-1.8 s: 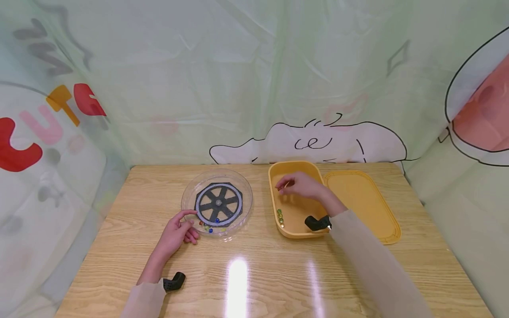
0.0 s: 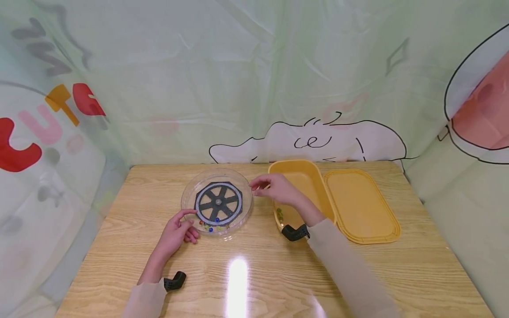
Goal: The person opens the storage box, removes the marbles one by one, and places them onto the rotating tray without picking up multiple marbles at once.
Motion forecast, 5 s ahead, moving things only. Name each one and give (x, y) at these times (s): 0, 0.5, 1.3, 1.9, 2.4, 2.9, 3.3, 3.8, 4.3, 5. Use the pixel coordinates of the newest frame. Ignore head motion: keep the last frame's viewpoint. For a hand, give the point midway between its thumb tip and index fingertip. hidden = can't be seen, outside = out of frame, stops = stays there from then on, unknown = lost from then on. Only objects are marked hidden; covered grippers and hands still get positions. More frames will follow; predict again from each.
green glass marble: (279, 210) (279, 210) (280, 212) (280, 208) (274, 192) (254, 193) (238, 198) (240, 210) hidden hidden
right hand: (264, 190) (288, 188) (293, 212) (293, 208) (287, 195) (265, 194) (250, 200) (253, 198) (284, 191) (295, 216)

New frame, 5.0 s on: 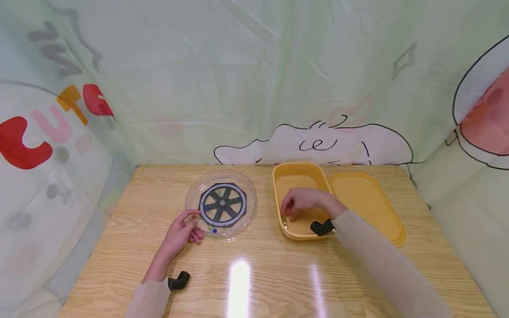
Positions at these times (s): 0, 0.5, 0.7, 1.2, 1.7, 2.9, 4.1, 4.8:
yellow glass marble: (284, 218) (283, 216) (283, 214) (281, 204) (271, 192) hidden hidden hidden
right hand: (299, 218) (298, 217) (297, 215) (295, 204) (284, 195) (283, 196) (297, 225) (296, 219)

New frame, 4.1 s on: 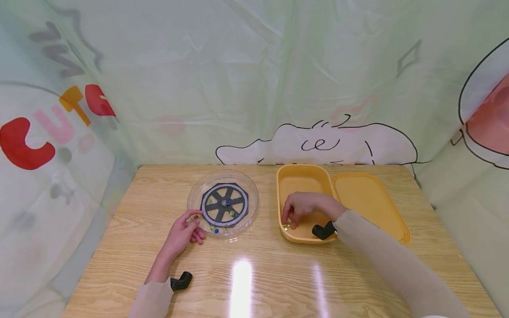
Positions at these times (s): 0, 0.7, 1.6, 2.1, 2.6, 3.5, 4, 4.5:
dark green glass marble: (286, 223) (285, 219) (267, 193) (242, 197) (240, 198) hidden hidden hidden
right hand: (300, 225) (299, 220) (279, 194) (254, 198) (252, 198) (295, 203) (305, 231) (300, 225)

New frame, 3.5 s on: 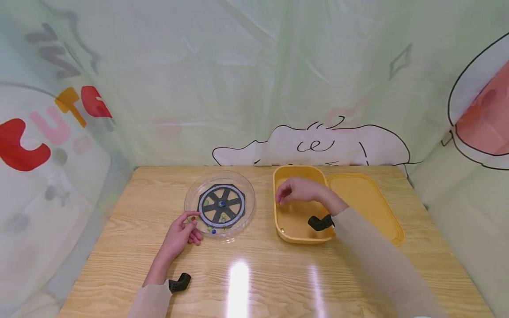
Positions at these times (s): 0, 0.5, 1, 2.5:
pale amber marble: (282, 230) (282, 230) (282, 225) (280, 189)
right hand: (291, 203) (301, 231) (296, 225) (290, 191)

